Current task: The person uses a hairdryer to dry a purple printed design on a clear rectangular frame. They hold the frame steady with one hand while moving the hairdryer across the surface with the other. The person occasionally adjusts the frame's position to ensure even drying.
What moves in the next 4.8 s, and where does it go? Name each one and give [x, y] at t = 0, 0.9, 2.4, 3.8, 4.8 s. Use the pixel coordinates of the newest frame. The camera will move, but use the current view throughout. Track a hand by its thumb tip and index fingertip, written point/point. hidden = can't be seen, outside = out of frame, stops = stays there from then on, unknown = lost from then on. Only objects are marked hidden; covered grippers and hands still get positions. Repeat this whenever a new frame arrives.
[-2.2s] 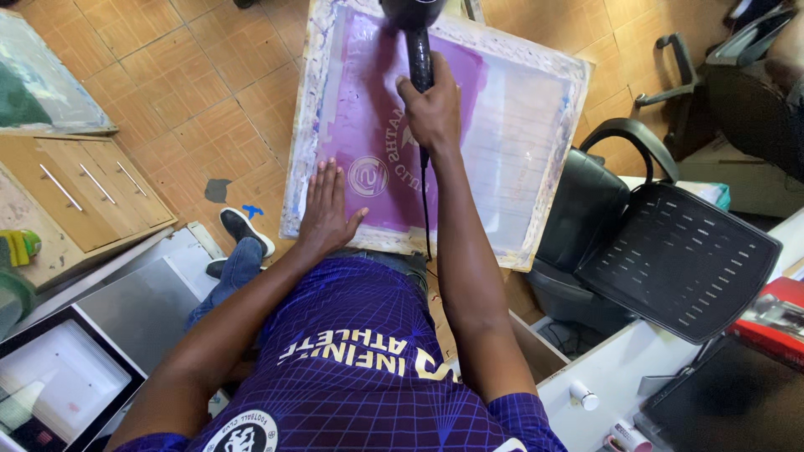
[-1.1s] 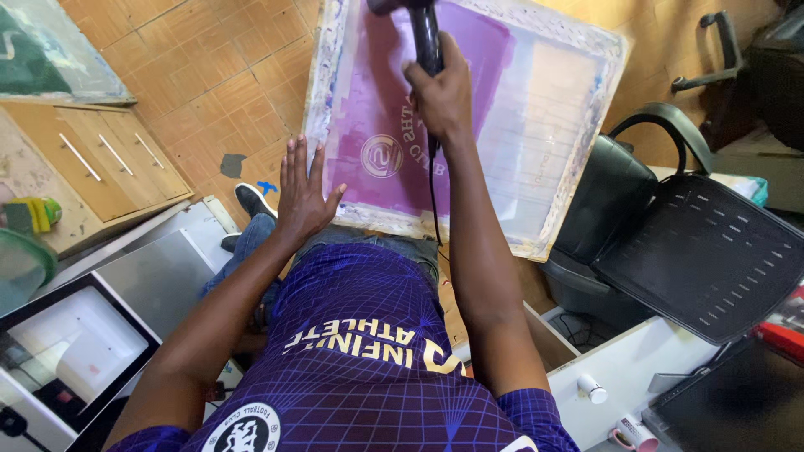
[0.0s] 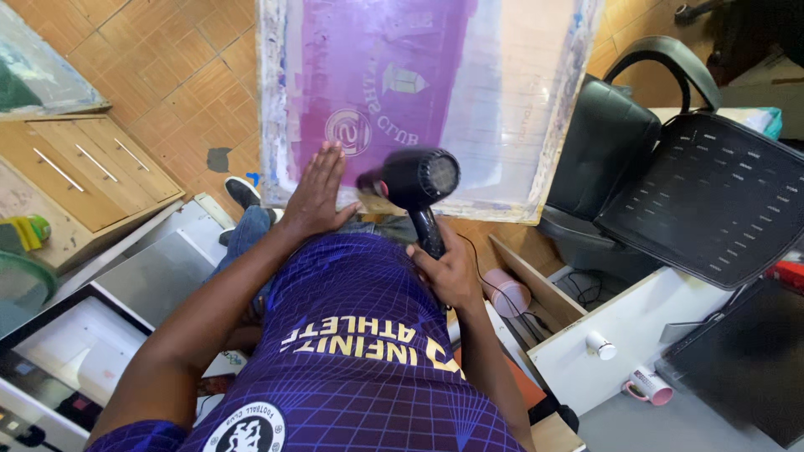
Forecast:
black hairdryer: [416, 187] [584, 216] [603, 132] [631, 65] outside
left hand: [362, 206]/[345, 154] [480, 219]/[486, 174] [499, 194]/[491, 153] [484, 160]/[476, 114] [502, 116]/[495, 70]
right hand: [406, 250]/[411, 243] [554, 266]/[560, 267] [575, 193]/[580, 185] [586, 133]/[596, 128] [617, 78]/[622, 62]

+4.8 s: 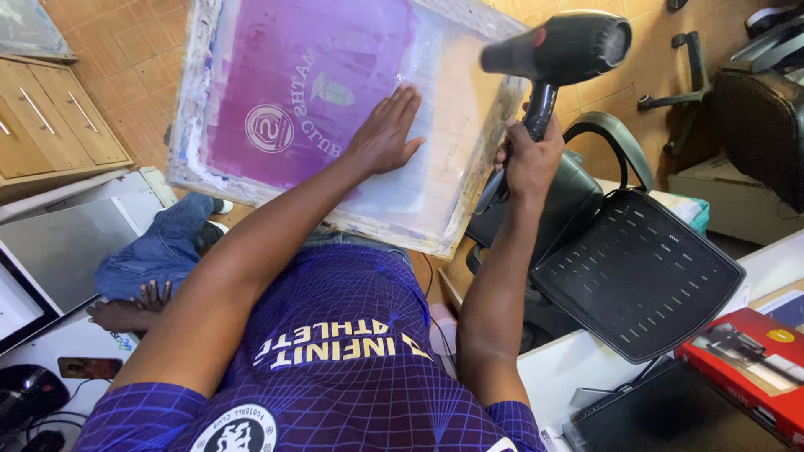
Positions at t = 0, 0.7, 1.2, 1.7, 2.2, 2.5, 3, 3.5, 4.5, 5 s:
black hairdryer: [560, 58] [545, 10] [495, 64] [500, 139] [457, 114] [461, 85] [442, 161] [459, 205] [440, 214] [440, 202]
screen printing frame with purple design: [349, 103] [349, 99] [342, 101] [345, 102] [348, 107] [347, 107] [350, 104] [352, 104] [378, 100] [383, 101]
left hand: [423, 143]/[419, 97] [409, 157]/[401, 112] [400, 177]/[391, 136] [377, 184]/[362, 146] [377, 185]/[359, 149] [372, 187]/[355, 152] [373, 200]/[345, 150] [368, 222]/[357, 165] [355, 220]/[355, 172] [357, 211]/[356, 166]
right hand: [512, 123]/[520, 110] [498, 82]/[509, 75] [464, 139]/[471, 128] [467, 200]/[475, 195] [432, 180]/[438, 168] [434, 155]/[443, 147] [428, 225]/[434, 220] [432, 262]/[439, 257] [404, 258]/[413, 256] [403, 248]/[411, 242]

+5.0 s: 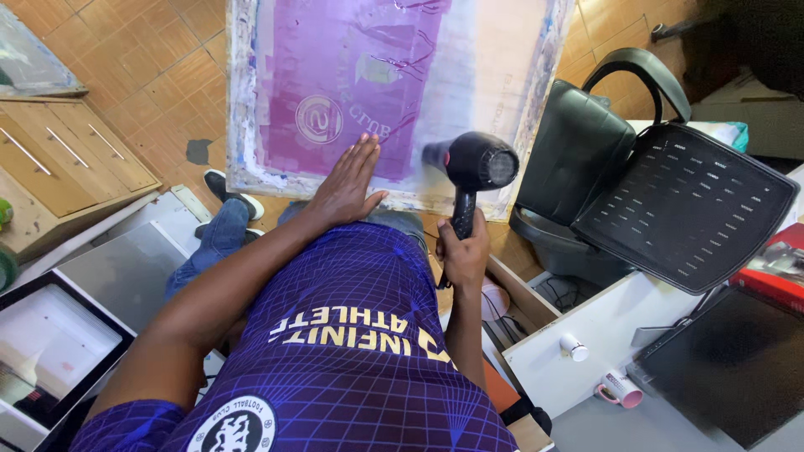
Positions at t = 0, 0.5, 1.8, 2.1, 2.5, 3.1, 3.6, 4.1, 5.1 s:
black hairdryer: [474, 169] [454, 135] [498, 199] [506, 198] [525, 179] [542, 202] [565, 164] [600, 83] [602, 69]
screen printing frame with purple design: [397, 75] [395, 72] [389, 82] [387, 78] [386, 89] [391, 94] [392, 97] [386, 96] [379, 98]
left hand: [387, 193]/[380, 148] [386, 185]/[376, 142] [396, 201]/[391, 156] [409, 197]/[408, 155] [441, 199]/[435, 159] [451, 189]/[444, 148] [451, 189]/[440, 151] [440, 196]/[422, 163] [431, 197]/[411, 164]
right hand: [443, 221]/[450, 215] [432, 195]/[440, 180] [460, 247]/[466, 245] [471, 243]/[478, 242] [493, 228]/[499, 224] [521, 252]/[530, 247] [534, 219]/[542, 215] [563, 146]/[570, 146] [562, 133]/[570, 130]

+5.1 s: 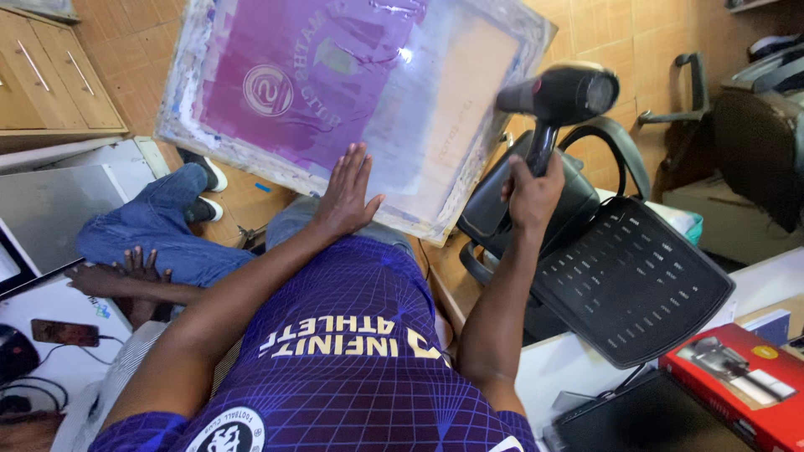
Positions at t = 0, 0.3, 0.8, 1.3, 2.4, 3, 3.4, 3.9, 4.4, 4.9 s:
black hairdryer: [562, 104] [533, 169] [500, 227] [484, 254] [395, 210] [349, 175] [306, 151] [234, 124] [239, 85] [273, 15]
screen printing frame with purple design: [353, 83] [359, 83] [375, 82] [378, 75] [385, 79] [381, 81] [376, 80] stops
left hand: [384, 195]/[370, 156] [387, 200]/[383, 159] [378, 205]/[378, 164] [349, 214]/[354, 175] [316, 198]/[322, 179] [285, 178]/[288, 166] [233, 159]/[191, 116] [240, 159]/[195, 119] [263, 147]/[214, 100] [281, 129]/[244, 83]
right hand: [515, 158]/[524, 157] [486, 212]/[494, 213] [453, 262]/[460, 266] [436, 285]/[441, 290] [367, 263]/[376, 257] [334, 233]/[347, 223] [304, 218]/[315, 195] [251, 196]/[256, 167] [255, 161]/[264, 131] [283, 110]/[289, 89]

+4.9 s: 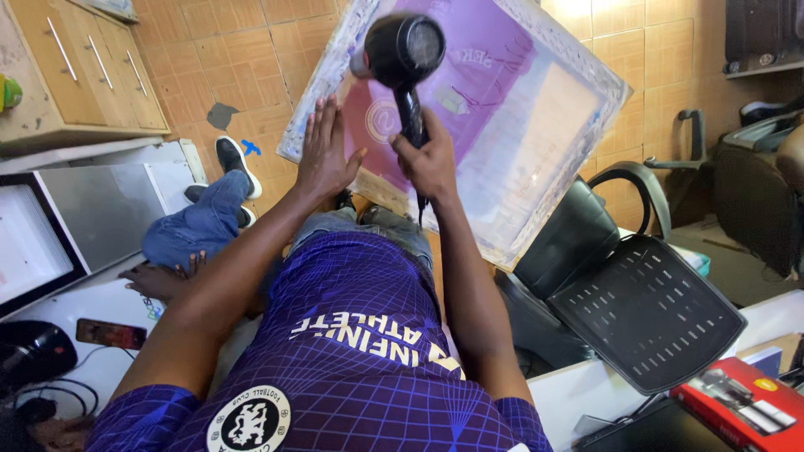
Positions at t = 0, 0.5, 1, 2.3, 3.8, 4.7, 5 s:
black hairdryer: [403, 60] [386, 63] outside outside outside outside [588, 11]
screen printing frame with purple design: [456, 116] [457, 110] [452, 103] [462, 79] [472, 99] stops
left hand: [367, 152]/[342, 109] [369, 153]/[370, 145] [363, 128]/[364, 123] [404, 25]/outside outside [419, 77]/[405, 30] [420, 81]/[402, 30]
right hand: [393, 139]/[401, 122] [391, 142]/[394, 122] [411, 68]/[420, 60] [426, 32]/[442, 32] [530, 51]/[542, 62] [485, 37]/[500, 27] [532, 73]/[543, 70]

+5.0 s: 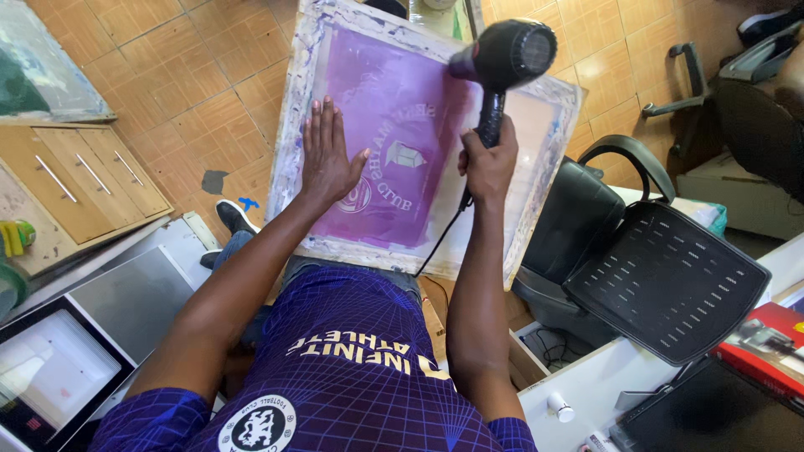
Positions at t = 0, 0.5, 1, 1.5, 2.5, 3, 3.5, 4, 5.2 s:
black hairdryer: [505, 64] [540, 91] [522, 118] [482, 108] [501, 149] [473, 168] [433, 147] [467, 161] [362, 103]
screen printing frame with purple design: [421, 151] [421, 154] [421, 159] [420, 156] [421, 159] [419, 162] [418, 166] [414, 165] [409, 165]
left hand: [369, 152]/[339, 111] [392, 191]/[369, 150] [402, 210]/[382, 170] [412, 233]/[396, 193] [421, 237]/[402, 200] [427, 243]/[418, 213] [431, 245]/[429, 232] [408, 235]/[406, 225] [359, 216]/[349, 193]
right hand: [468, 131]/[477, 125] [497, 149]/[508, 143] [486, 174]/[494, 165] [457, 169]/[463, 167] [480, 206]/[488, 203] [460, 224]/[467, 220] [428, 210]/[437, 204] [453, 220]/[462, 218] [357, 176]/[372, 158]

